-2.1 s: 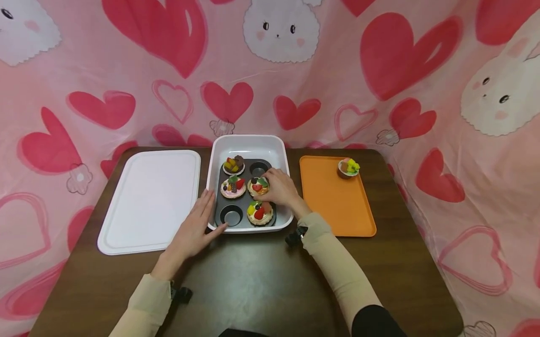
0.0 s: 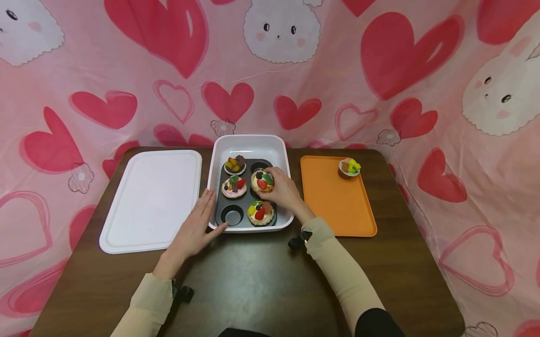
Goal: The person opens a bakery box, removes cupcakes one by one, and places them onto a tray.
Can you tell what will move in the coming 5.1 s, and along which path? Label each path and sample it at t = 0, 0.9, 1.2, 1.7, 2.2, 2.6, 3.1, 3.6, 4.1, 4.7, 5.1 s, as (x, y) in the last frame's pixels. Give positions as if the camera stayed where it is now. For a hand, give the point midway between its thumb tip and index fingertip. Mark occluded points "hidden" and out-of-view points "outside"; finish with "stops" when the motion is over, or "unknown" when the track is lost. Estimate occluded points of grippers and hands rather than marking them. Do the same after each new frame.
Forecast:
cream cupcake with strawberry and green leaf: (262, 183) (265, 172) (269, 170) (282, 165) (296, 164) (304, 166) (311, 165) stops
right hand: (260, 182) (262, 172) (266, 168) (281, 164) (294, 163) (301, 163) (310, 163) stops

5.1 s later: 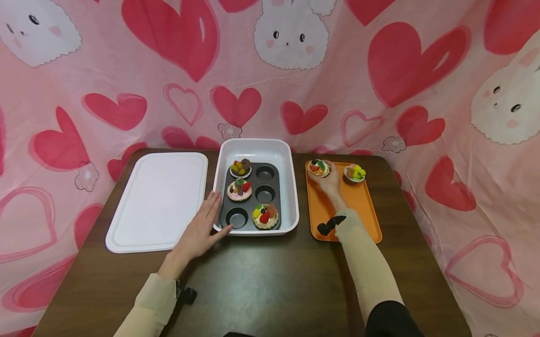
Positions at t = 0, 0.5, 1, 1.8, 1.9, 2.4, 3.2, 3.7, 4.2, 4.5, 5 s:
right hand: (318, 167) (320, 168) (323, 169) (321, 173) (321, 175) (308, 184) (269, 203) (256, 207) stops

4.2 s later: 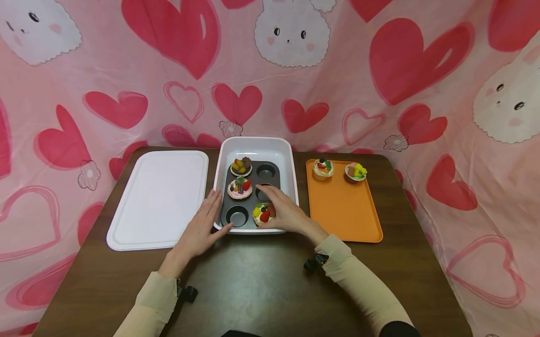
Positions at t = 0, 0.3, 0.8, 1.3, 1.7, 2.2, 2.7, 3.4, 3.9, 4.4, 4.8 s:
cream cupcake with yellow fruit and strawberry: (265, 214) (265, 214) (265, 214) (265, 214) (264, 214) (264, 214) (265, 214) (265, 212) (267, 209) stops

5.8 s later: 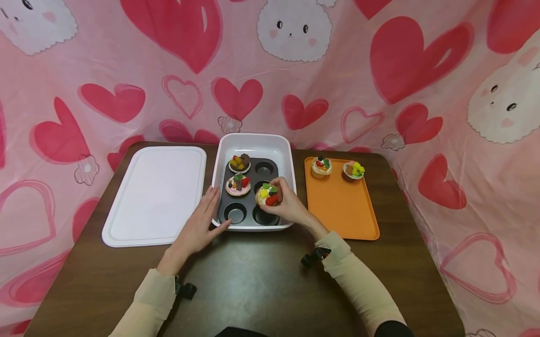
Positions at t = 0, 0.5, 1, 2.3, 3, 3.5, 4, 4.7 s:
cream cupcake with yellow fruit and strawberry: (268, 196) (269, 191) (270, 183) (280, 184) (304, 184) (321, 184) (335, 187) (349, 191)
right hand: (264, 197) (265, 189) (272, 182) (284, 183) (309, 183) (326, 184) (339, 187) (354, 191)

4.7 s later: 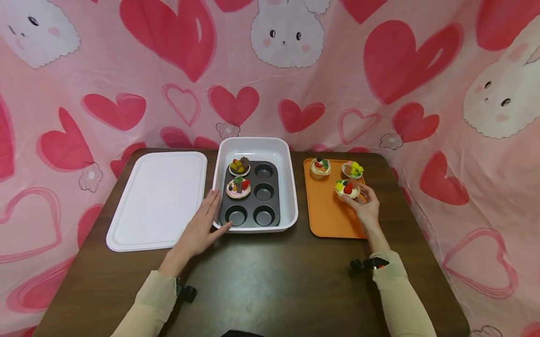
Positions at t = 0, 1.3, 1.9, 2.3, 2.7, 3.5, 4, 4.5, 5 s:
right hand: (352, 190) (356, 191) (355, 191) (356, 191) (361, 193) (365, 188) (351, 179) (316, 173) (281, 169)

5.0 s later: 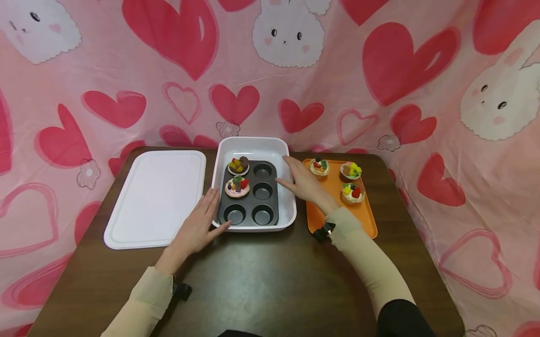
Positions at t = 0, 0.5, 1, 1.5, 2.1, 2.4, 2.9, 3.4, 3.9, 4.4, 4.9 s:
chocolate cupcake with fruit topping: (239, 167) (239, 167) (239, 167) (239, 167) (239, 167) (235, 165) (235, 166) (237, 156) (242, 159) (244, 162) (253, 163)
right hand: (280, 169) (259, 165) (254, 163) (245, 158) (235, 163) (234, 166) (235, 167) (234, 158) (239, 160) (241, 164) (251, 163)

